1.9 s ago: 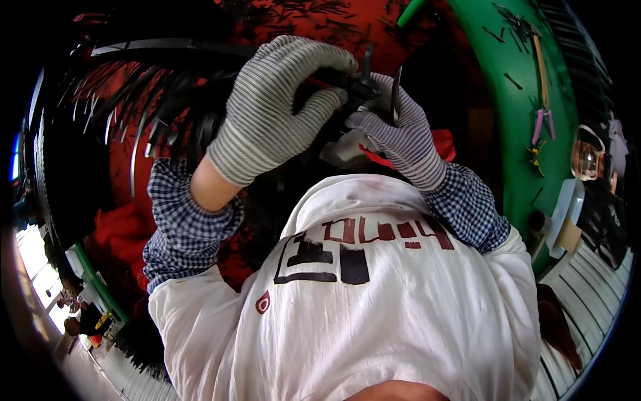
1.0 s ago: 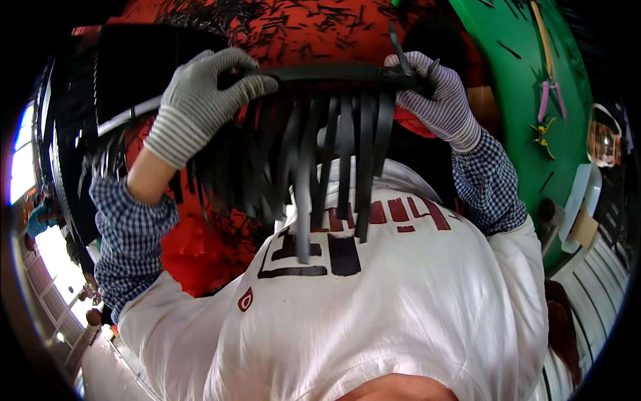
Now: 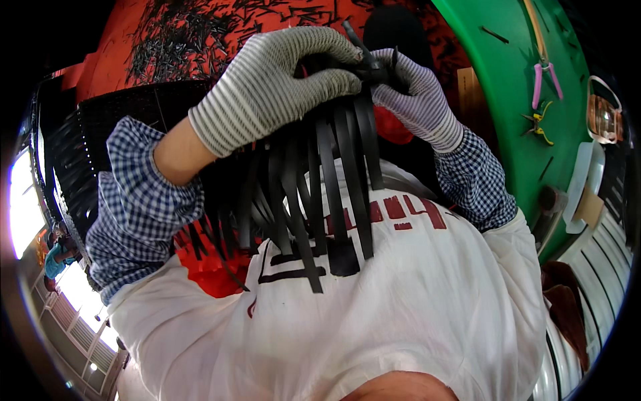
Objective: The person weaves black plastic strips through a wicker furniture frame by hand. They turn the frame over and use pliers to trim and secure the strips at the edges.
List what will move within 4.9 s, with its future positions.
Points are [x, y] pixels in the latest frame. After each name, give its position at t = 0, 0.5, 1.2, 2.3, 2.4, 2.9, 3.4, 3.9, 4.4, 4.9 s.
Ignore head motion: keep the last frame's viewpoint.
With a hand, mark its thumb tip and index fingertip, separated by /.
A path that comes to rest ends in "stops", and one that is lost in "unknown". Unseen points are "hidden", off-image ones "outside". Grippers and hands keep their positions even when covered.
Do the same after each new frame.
black woven wicker panel with loose strips: [275, 150] [278, 166] [271, 164] [277, 151] [276, 152] [272, 159] [285, 145] [323, 57] [320, 74] [315, 64]
metal weaving tool with red-wrapped handle: [394, 75] [426, 68] [423, 60] [517, 41] [518, 41] [527, 60] stops
left hand: [348, 84]/[356, 53] [347, 84]/[364, 55] [349, 87]/[354, 65] [350, 87]/[362, 63] [349, 86]/[362, 62] [351, 86]/[359, 71] [352, 87]/[361, 66] [345, 95]/[338, 75] [344, 95]/[336, 73] [352, 105]/[341, 80]
right hand: [363, 90]/[360, 63] [370, 72]/[362, 64] [372, 64]/[368, 61] [509, 16]/[516, 17] [509, 16]/[517, 17] [376, 121]/[366, 98] [376, 111]/[373, 94] [376, 126]/[366, 107] [376, 126]/[365, 104] [372, 145]/[358, 120]

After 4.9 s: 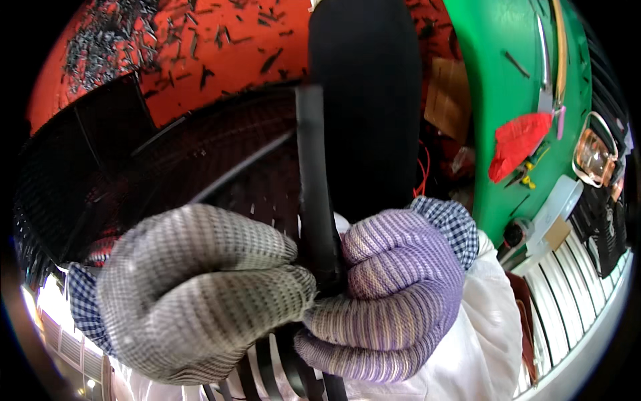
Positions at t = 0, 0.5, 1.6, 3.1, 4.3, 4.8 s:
black woven wicker panel with loose strips: [215, 175] [238, 351] [227, 322] [223, 336] stops
left hand: [289, 298]/[265, 285] [275, 295]/[294, 291] [289, 291]/[280, 277] [307, 333]/[272, 297] [299, 334]/[292, 303] [300, 333]/[292, 304]
right hand: [320, 336]/[300, 338] [348, 324]/[338, 318] [284, 224]/[301, 206] [326, 304]/[322, 275] [324, 303]/[318, 288] [327, 308]/[319, 296]

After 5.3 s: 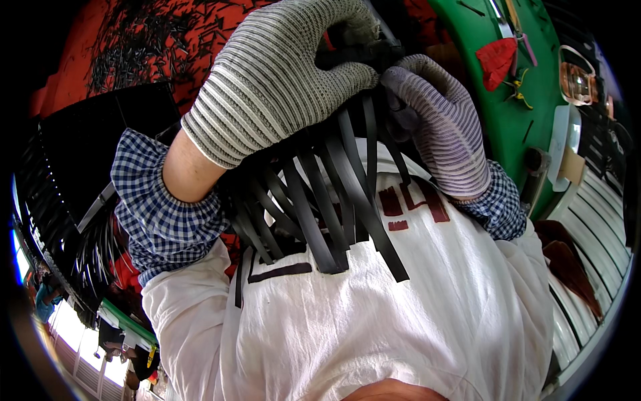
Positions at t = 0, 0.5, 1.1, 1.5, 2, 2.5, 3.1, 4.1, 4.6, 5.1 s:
black woven wicker panel with loose strips: [280, 165] [281, 166] [278, 169] [281, 165] [277, 165] [272, 168] [269, 170] [276, 165] [272, 161] [273, 150]
left hand: [374, 74]/[363, 39] [375, 75]/[368, 38] [381, 77]/[371, 38] [387, 81]/[381, 37] [371, 77]/[367, 38] [371, 80]/[369, 36] [371, 78]/[370, 37] [361, 72]/[363, 28] [357, 71]/[362, 27] [365, 56]/[360, 9]
right hand: [392, 72]/[383, 80] [387, 76]/[376, 84] [384, 108]/[369, 84] [387, 74]/[378, 85] [389, 76]/[376, 87] [390, 89]/[374, 79] [407, 78]/[380, 77] [396, 65]/[378, 71] [395, 61]/[378, 66] [405, 45]/[392, 46]

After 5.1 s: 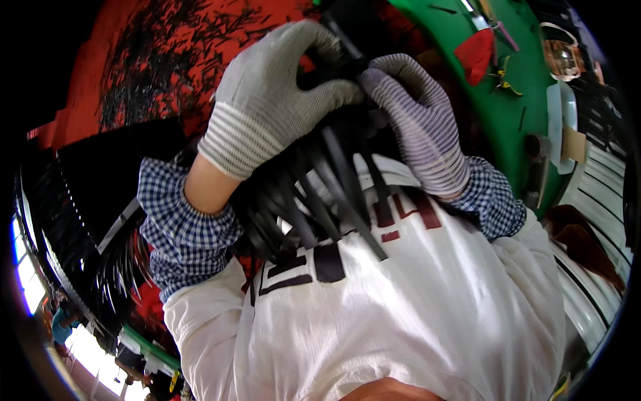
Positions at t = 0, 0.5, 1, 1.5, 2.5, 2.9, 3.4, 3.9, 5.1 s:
black woven wicker panel with loose strips: [275, 175] [263, 198] [193, 227] [207, 220] [261, 159] [262, 156] [261, 156] hidden [259, 154]
metal weaving tool with red-wrapped handle: [480, 23] [480, 23] [498, 32] [524, 47] [376, 91] [400, 67] [374, 75] [367, 73] [365, 65]
left hand: [339, 86]/[327, 48] [323, 89]/[306, 59] [397, 146]/[364, 116] [399, 117]/[360, 91] [328, 49]/[313, 42] [340, 75]/[308, 46] [335, 68]/[306, 33] unknown
right hand: [366, 72]/[358, 74] outside [483, 9]/outside [509, 22]/[506, 1] [385, 97]/[371, 75] [406, 78]/[393, 54] [386, 82]/[376, 62] [384, 81]/[378, 60] [378, 73]/[378, 53]

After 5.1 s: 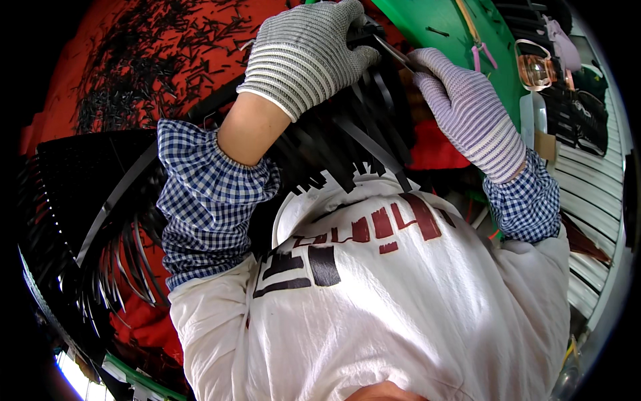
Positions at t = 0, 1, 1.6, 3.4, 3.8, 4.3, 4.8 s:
metal weaving tool with red-wrapped handle: [409, 64] [410, 65] [413, 59] [392, 55] [436, 25] [411, 21] [397, 14]
right hand: [414, 74]/[412, 57] [419, 74]/[415, 58] [422, 65]/[417, 56] [396, 63]/[392, 49] [443, 35]/[431, 21] [429, 26]/[422, 16] [404, 15]/[401, 10]

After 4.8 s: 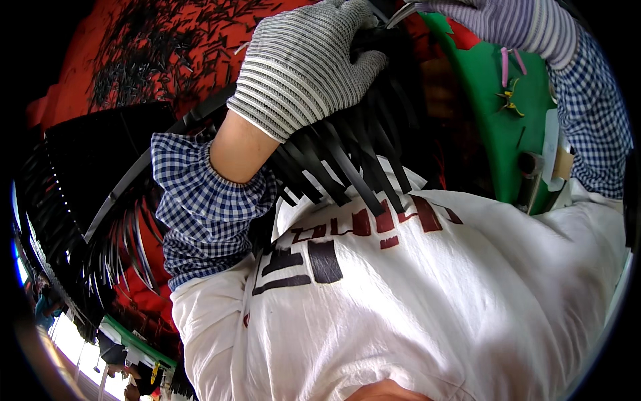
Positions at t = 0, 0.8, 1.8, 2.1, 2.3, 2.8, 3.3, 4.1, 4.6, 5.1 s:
black woven wicker panel with loose strips: [290, 145] [160, 174] [142, 268] [138, 267] [149, 261] [88, 208] [89, 220] [62, 256] hidden hidden
metal weaving tool with red-wrapped handle: [411, 10] [328, 4] outside outside outside outside outside hidden hidden hidden
left hand: [384, 61]/[359, 26] [319, 130]/[343, 105] [325, 108]/[286, 87] [330, 82]/[290, 59] [348, 84]/[309, 59] [238, 31]/[200, 11] [224, 43]/[210, 4] [148, 42]/[136, 0] unknown
right hand: [418, 12]/[416, 6] outside outside outside outside outside outside unknown

